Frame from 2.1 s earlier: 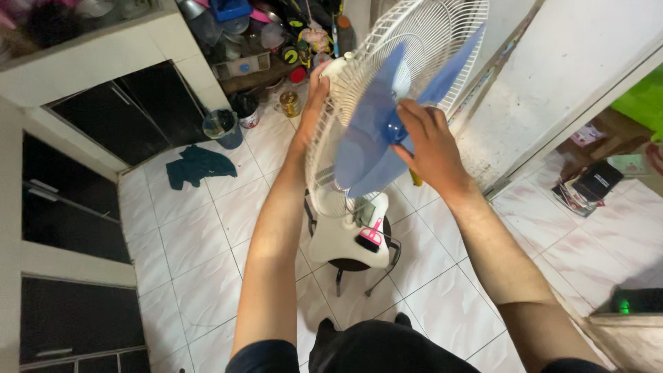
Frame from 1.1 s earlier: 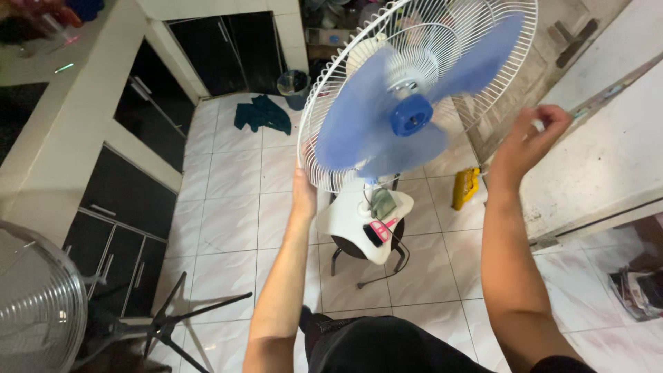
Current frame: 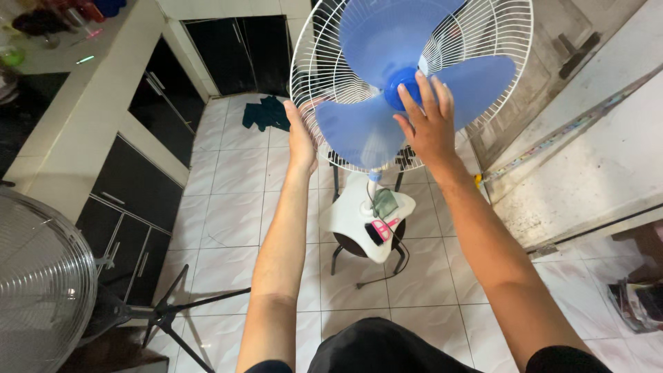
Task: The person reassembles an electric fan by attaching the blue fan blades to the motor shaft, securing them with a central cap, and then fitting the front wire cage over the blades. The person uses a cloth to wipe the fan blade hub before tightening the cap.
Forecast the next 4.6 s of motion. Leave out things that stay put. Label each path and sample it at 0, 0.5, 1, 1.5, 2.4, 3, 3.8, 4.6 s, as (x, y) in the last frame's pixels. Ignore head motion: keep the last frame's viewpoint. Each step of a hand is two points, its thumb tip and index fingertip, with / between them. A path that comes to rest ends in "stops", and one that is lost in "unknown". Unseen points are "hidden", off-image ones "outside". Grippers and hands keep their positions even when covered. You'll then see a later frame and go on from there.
blue three-blade fan propeller: (405, 89) (406, 89) (411, 83) (410, 88) (411, 87) (433, 84) (434, 92) (420, 92)
left hand: (287, 105)/(323, 99) (288, 105)/(324, 100) (296, 105)/(326, 99) (293, 104)/(326, 99) (393, 143)/(387, 114) (442, 99)/(427, 95) (429, 93)/(420, 105) (425, 105)/(425, 105)
right hand: (395, 116)/(400, 90) (403, 98)/(414, 97) (416, 84)/(414, 100) (407, 98)/(417, 101) (448, 85)/(462, 51) (501, 103)/(509, 84) (501, 57)/(505, 42) (472, 135)/(471, 133)

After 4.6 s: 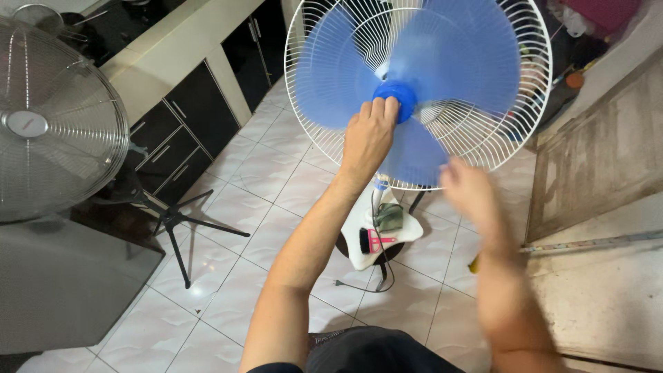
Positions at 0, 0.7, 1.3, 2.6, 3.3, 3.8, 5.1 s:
left hand: (390, 112)/(388, 111) (398, 112)/(390, 113) (400, 100)/(388, 110) (393, 114)/(393, 109) (373, 139)/(357, 124) (360, 194)/(356, 172) outside
right hand: (443, 167)/(449, 167) (407, 217)/(409, 215) (419, 148)/(428, 134) (424, 171)/(427, 166) (455, 167)/(460, 146) (475, 139)/(510, 101) outside

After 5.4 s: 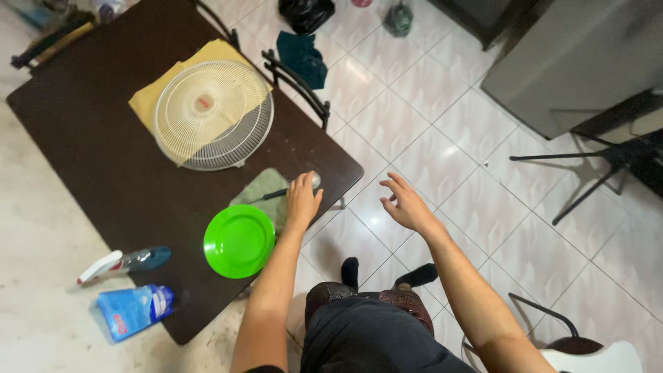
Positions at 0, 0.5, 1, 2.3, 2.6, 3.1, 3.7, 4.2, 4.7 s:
small translucent white blade cap: (314, 180) (301, 156) (375, 144) (634, 313) outside outside outside hidden hidden
light green wiping cloth: outside outside outside outside (575, 356) (628, 320) (658, 367) (617, 328) (641, 338)
left hand: (322, 191)/(312, 170) (315, 178)/(313, 158) (386, 155)/(401, 162) (557, 307)/(571, 297) (585, 315)/(601, 301) (615, 328)/(638, 326) (623, 310)/(648, 300) (631, 320)/outside (634, 336)/(656, 339)
right hand: (381, 200)/(380, 183) (360, 204)/(360, 190) (404, 218)/(411, 204) (575, 345)/(586, 347) (571, 352)/(581, 352) (603, 336)/(628, 327) outside (659, 330)/outside (649, 341)/outside

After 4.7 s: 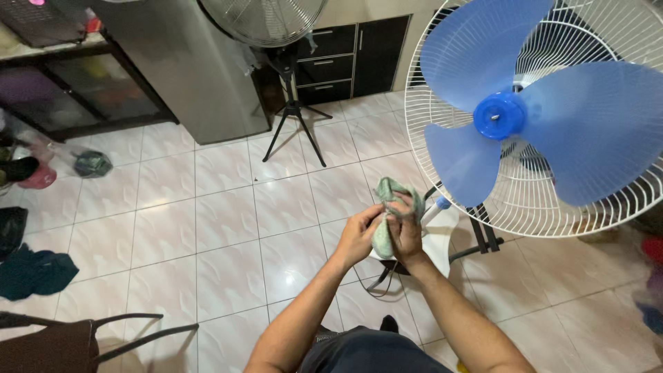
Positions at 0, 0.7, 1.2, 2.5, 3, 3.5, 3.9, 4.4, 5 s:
small translucent white blade cap: hidden hidden (387, 193) hidden hidden (378, 174) (371, 177) (364, 181) (350, 182)
light green wiping cloth: (395, 209) (417, 207) (433, 214) (400, 207) (389, 187) (402, 205) (380, 184) (399, 191) (352, 220)
left hand: (386, 217)/(392, 206) (401, 214)/(403, 191) (375, 191)/(392, 193) (388, 198)/(387, 177) (382, 184)/(391, 188) (369, 186)/(373, 175) (372, 178)/(379, 187) (364, 191)/(370, 173) (353, 190)/(349, 174)
right hand: (388, 214)/(389, 202) (416, 190)/(415, 190) (437, 202)/(449, 188) (400, 183)/(401, 179) (389, 194)/(393, 187) (407, 174)/(403, 174) (380, 181)/(384, 175) (387, 188)/(395, 175) (347, 218)/(341, 214)

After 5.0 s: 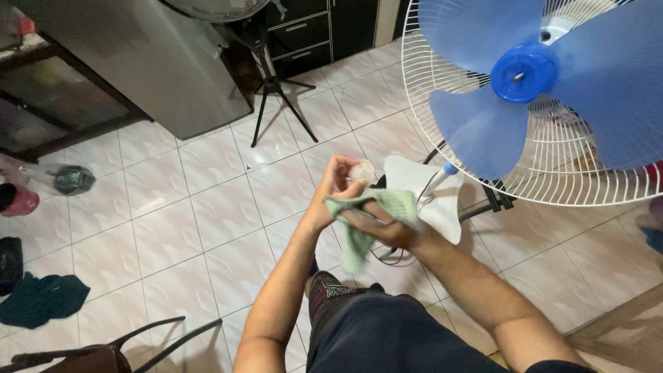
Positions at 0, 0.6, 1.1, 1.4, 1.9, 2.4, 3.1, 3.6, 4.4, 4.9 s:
small translucent white blade cap: (359, 173) hidden hidden hidden hidden (393, 153) (416, 205) (420, 210) (521, 71) (514, 72)
light green wiping cloth: (371, 218) (392, 189) (392, 180) (406, 192) (395, 173) (384, 215) (516, 196) (503, 197) (503, 182) (503, 166)
left hand: (364, 182)/(357, 164) (391, 196)/(392, 154) (400, 177)/(398, 163) (399, 178)/(391, 144) (398, 174)/(389, 137) (394, 165)/(387, 138) (418, 215)/(415, 197) (422, 219)/(417, 201) (514, 96)/(514, 62) (510, 95)/(497, 68)
right hand: (363, 214)/(357, 212) (391, 174)/(404, 157) (408, 171)/(405, 158) (404, 186)/(415, 166) (400, 157)/(399, 151) (399, 198)/(398, 203) (508, 188)/(514, 181) (488, 206)/(508, 193) (499, 177)/(499, 162) (527, 169)/(534, 150)

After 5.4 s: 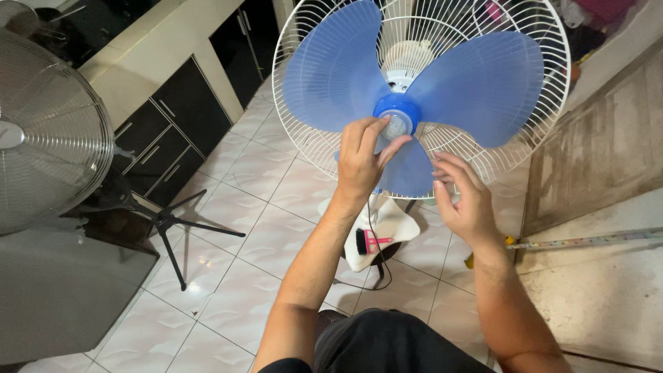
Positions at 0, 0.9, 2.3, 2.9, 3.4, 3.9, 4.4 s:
blue three-blade fan propeller: (397, 114) (390, 105) stops
small translucent white blade cap: (396, 125) (390, 117) (384, 117) (385, 114) (388, 114) (384, 113) (383, 115)
left hand: (407, 139)/(387, 117) (390, 134)/(390, 115) (406, 128)/(366, 130) (373, 132)/(384, 111) (385, 132)/(398, 108) (397, 123)/(366, 125) (394, 127)/(369, 112)
right hand: (437, 180)/(436, 160) (503, 105)/(516, 86) (499, 121)/(512, 106) (498, 122)/(509, 104) (497, 120)/(508, 107) stops

